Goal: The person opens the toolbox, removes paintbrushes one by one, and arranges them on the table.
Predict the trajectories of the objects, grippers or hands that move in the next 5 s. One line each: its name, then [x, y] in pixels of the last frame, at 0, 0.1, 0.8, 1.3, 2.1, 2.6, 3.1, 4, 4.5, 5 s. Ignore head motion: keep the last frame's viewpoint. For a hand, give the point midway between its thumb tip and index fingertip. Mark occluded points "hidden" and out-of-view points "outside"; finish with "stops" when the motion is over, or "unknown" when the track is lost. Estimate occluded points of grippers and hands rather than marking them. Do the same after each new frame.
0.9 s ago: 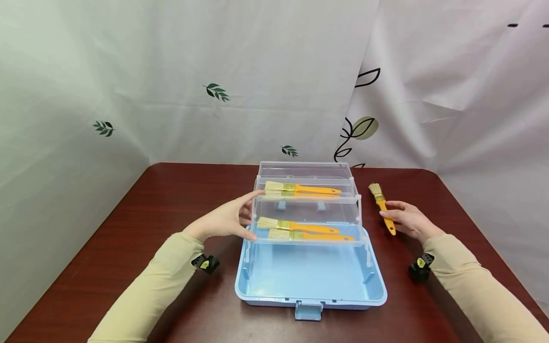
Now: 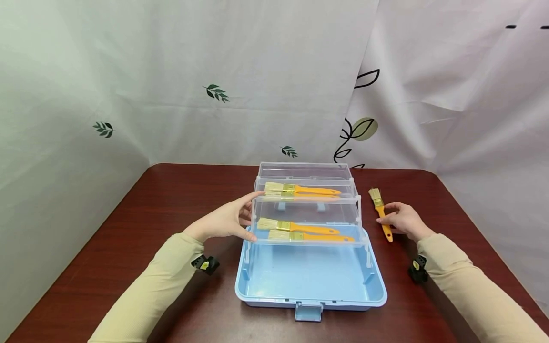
orange-handled paintbrush: [381, 213] [380, 213] [381, 215] [381, 215] [390, 238] stops
right hand: [381, 217] [382, 217] [384, 218] [383, 216] [381, 203] [372, 195] [358, 177] [323, 171] [305, 183] [298, 193]

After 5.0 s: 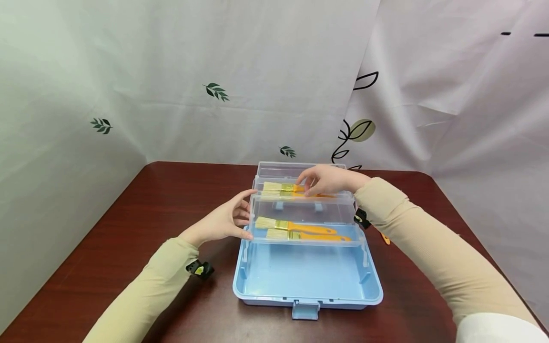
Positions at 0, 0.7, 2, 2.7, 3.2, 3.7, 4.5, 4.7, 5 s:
orange-handled paintbrush: [298, 194] [298, 194] [299, 193] [299, 193] [299, 191] [298, 183] [295, 169] [294, 170] [297, 173]
right hand: [296, 192] [299, 193] [299, 193] [300, 193] [301, 193] [298, 185] [292, 172] stops

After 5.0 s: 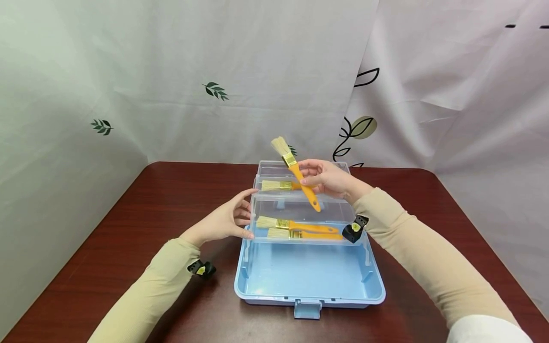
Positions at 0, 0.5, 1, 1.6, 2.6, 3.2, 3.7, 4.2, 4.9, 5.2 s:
orange-handled paintbrush: [297, 172] [307, 170] [323, 166] [353, 177] [388, 198] [397, 207] [396, 211] stops
right hand: [293, 174] [303, 172] [319, 168] [347, 178] [384, 198] [397, 207] [395, 212] stops

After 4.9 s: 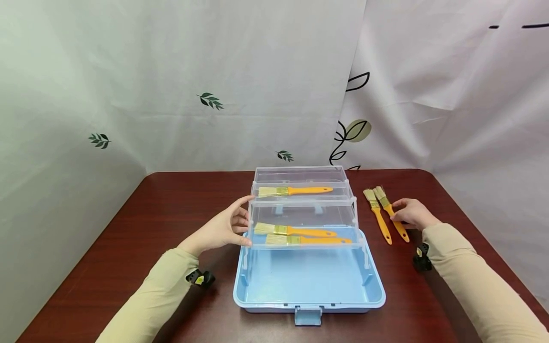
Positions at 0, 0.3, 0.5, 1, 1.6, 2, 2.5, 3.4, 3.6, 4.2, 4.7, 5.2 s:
right hand: [392, 216] [394, 216] [394, 217] [395, 214] [395, 211] [384, 209] [371, 206] [342, 188] [331, 184] [307, 186] [298, 190] [298, 191]

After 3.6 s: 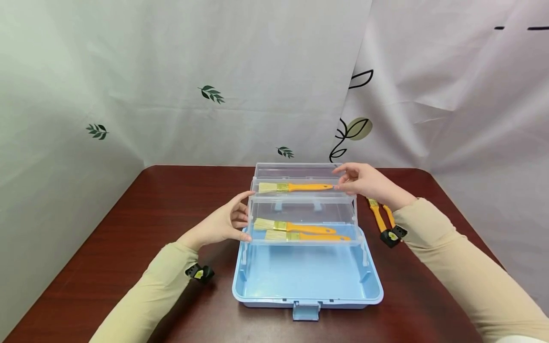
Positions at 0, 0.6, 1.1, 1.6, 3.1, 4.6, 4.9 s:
orange-handled paintbrush: [295, 187] [295, 187] [295, 187] [296, 190] [301, 190] [295, 173] [295, 163]
right hand: [332, 182] [308, 183] [299, 187] [298, 188] [301, 192] [294, 175] [293, 164]

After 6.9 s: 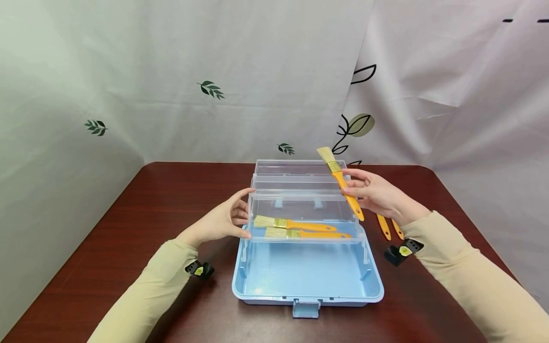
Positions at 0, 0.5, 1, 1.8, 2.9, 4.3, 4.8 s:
orange-handled paintbrush: [341, 182] [357, 189] [374, 192] [408, 196] [408, 209] stops
right hand: [340, 179] [355, 186] [375, 190] [406, 194] [408, 209] stops

